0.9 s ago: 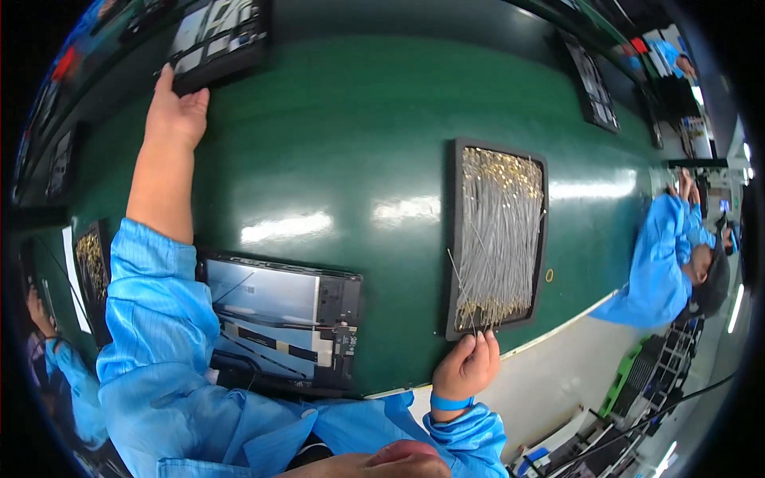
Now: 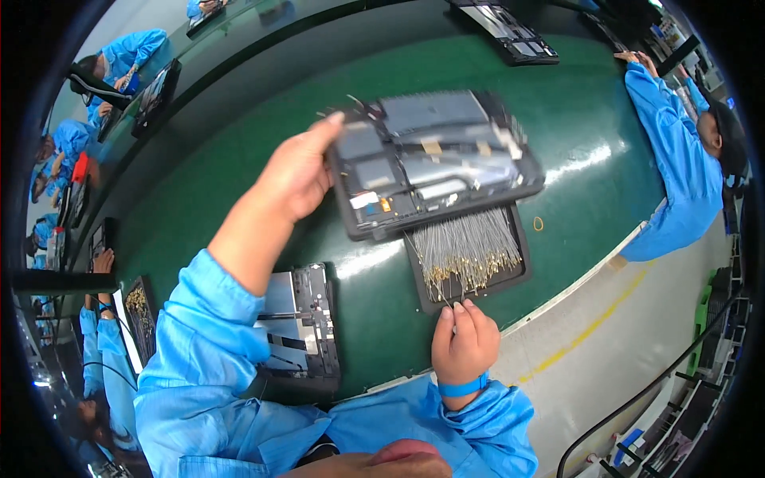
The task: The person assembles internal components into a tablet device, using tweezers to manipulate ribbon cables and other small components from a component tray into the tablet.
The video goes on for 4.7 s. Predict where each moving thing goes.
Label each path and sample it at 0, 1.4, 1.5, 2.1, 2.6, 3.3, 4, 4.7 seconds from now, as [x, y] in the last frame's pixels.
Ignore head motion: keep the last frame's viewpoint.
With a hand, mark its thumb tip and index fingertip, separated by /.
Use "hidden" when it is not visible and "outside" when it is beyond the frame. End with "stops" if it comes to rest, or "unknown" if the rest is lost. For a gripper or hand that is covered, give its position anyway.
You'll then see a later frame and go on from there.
thin gray antenna cable: [453, 304] [319, 409] [309, 406] [306, 413] [299, 366] [301, 365] [295, 368] [300, 364]
white pointed tool: hidden [353, 413] [351, 411] [337, 427] [329, 369] [309, 370] [305, 371] [317, 367]
left hand: [321, 121]/[340, 130] [298, 415]/[296, 406] [287, 410]/[285, 402] [295, 418]/[295, 410] [294, 376]/[291, 367] [295, 376]/[294, 368] [287, 376]/[289, 368] [294, 374]/[292, 365]
right hand: [448, 311]/[457, 307] [330, 419]/[336, 413] [327, 416]/[334, 411] [308, 417]/[318, 417] [332, 357]/[344, 328] [316, 365]/[321, 339] [311, 363]/[316, 342] [326, 358]/[329, 336]

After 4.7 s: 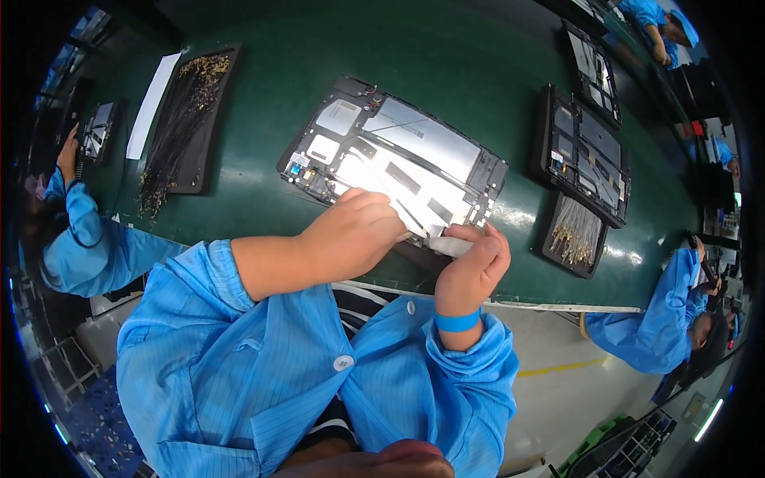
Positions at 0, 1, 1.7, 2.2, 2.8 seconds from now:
white pointed tool: [451, 246] [447, 244] [459, 249] [466, 252] [460, 291]
left hand: [390, 242]/[401, 232] [391, 243]/[402, 235] [379, 234]/[391, 224] [346, 155]/[348, 146] [292, 138]/[292, 133]
right hand: [482, 241]/[484, 224] [474, 241]/[479, 223] [406, 208]/[414, 217] [500, 216]/[486, 210] [462, 235]/[444, 235]

